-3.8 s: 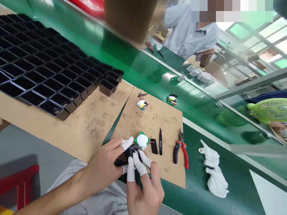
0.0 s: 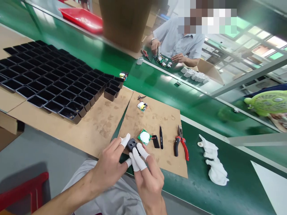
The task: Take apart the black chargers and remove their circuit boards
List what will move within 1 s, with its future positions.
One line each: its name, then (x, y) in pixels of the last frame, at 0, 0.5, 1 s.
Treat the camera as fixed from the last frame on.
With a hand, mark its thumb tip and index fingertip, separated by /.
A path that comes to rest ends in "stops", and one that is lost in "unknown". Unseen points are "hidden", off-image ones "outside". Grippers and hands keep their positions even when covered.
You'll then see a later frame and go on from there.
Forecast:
left hand: (125, 152)/(131, 135) (124, 155)/(131, 135) (118, 145)/(120, 131)
right hand: (137, 158)/(133, 148) (136, 154)/(131, 143) (133, 152)/(128, 144)

